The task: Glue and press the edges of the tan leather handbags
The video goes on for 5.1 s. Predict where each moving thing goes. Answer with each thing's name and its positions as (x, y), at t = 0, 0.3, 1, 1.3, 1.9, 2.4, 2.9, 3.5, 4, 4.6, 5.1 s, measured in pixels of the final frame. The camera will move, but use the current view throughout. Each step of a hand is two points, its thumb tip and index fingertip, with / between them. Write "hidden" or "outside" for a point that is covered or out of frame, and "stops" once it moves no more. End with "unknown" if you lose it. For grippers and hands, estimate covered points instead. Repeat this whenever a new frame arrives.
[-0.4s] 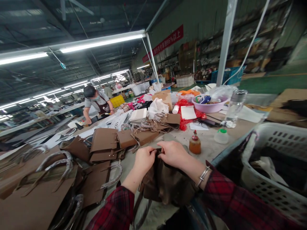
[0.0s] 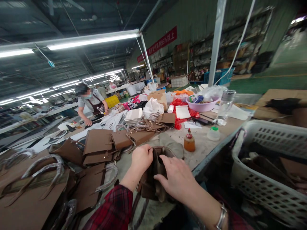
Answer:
tan leather handbag: (154, 177) (154, 179) (147, 202) (149, 211) (148, 199) (151, 191) (152, 192) (153, 195) (156, 196) (159, 193) (164, 190)
left hand: (150, 149)/(151, 152) (142, 152)/(142, 156) (119, 188)/(120, 184) (151, 194)/(149, 184) (146, 169)/(145, 173) (149, 163)/(147, 168) (151, 163)/(148, 168) (153, 165)/(150, 170) (156, 162)/(154, 166) (157, 167)/(156, 168) (158, 162)/(157, 166)
right hand: (158, 175)/(161, 159) (171, 175)/(166, 157) (172, 170)/(167, 163) (161, 175)/(159, 169) (163, 167)/(162, 167) (160, 168)/(159, 164) (161, 165)/(162, 167) (165, 167)/(173, 174) (164, 170)/(166, 166) (168, 166)/(178, 171) (170, 170)/(178, 175)

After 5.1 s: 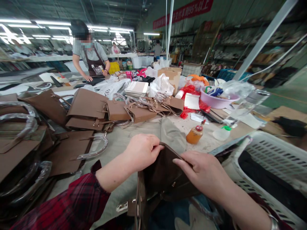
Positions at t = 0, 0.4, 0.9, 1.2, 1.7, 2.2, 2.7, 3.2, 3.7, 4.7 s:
tan leather handbag: (163, 180) (165, 180) (161, 182) (159, 181) (162, 180) (165, 176) (168, 174) (164, 173) (167, 173) (158, 165)
left hand: (162, 147)/(159, 150) (160, 146)/(155, 151) (155, 156)/(158, 145) (142, 148)/(155, 140) (156, 148)/(157, 147) (158, 142)/(158, 146) (157, 141)/(157, 146) (155, 146)/(157, 134) (161, 141)/(161, 138) (156, 135)/(153, 132)
right hand: (176, 160)/(183, 167) (171, 154)/(178, 162) (170, 148)/(173, 154) (173, 150)/(177, 156) (170, 151)/(168, 146) (168, 145)/(173, 150) (165, 143)/(164, 142) (167, 142)/(170, 146) (169, 142)/(173, 146) (166, 138)/(165, 141)

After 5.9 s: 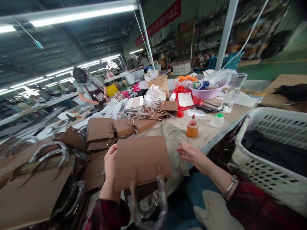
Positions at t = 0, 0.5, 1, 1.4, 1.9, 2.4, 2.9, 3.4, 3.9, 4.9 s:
tan leather handbag: hidden (158, 154) (165, 155) (158, 159) (158, 158) (162, 158) (163, 160) (160, 159) (161, 157) (163, 155)
right hand: (181, 143)/(177, 142) (177, 164)/(173, 157) unknown

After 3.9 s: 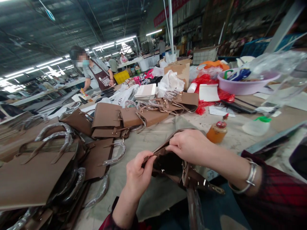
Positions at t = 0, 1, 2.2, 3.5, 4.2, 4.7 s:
tan leather handbag: (174, 165) (177, 163) (177, 160) (179, 154) (201, 185) (208, 186)
left hand: (152, 158)/(153, 155) (157, 152)/(159, 155) (169, 138)/(167, 144) unknown
right hand: (168, 146)/(176, 150) (175, 139)/(182, 142) (179, 135)/(179, 135) (187, 176)/(200, 139) (212, 163)/(205, 146) (220, 162)/(218, 155)

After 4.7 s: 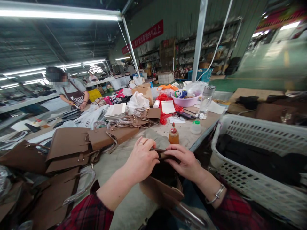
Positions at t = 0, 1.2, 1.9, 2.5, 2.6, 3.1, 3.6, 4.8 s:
tan leather handbag: (162, 180) (165, 182) (165, 182) (162, 180) (164, 179) (162, 182) (157, 182) (158, 186)
left hand: (158, 158)/(156, 160) (160, 160)/(164, 163) (159, 160)/(160, 162) (157, 153)/(155, 157) (157, 153)/(155, 157) (155, 155)/(154, 158) (152, 157)/(150, 158) (151, 152)/(149, 154)
right hand: (169, 159)/(165, 154) (171, 161)/(166, 157) (169, 162)/(167, 162) (168, 156)/(166, 154) (168, 156)/(166, 156) (162, 159)/(165, 160) (165, 157)/(171, 164) (158, 154)/(166, 157)

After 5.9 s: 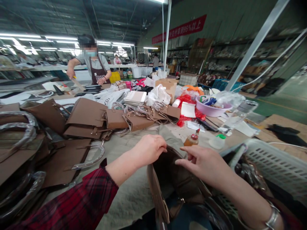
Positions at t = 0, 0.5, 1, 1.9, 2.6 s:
left hand: (165, 149)/(164, 151) (163, 153)/(164, 142) (159, 153)/(160, 148) (158, 149)/(156, 153) (154, 154)/(152, 160)
right hand: (176, 160)/(179, 151) (172, 149)/(176, 156) (172, 149)/(173, 151) (167, 148)/(164, 144) (172, 159)/(173, 160)

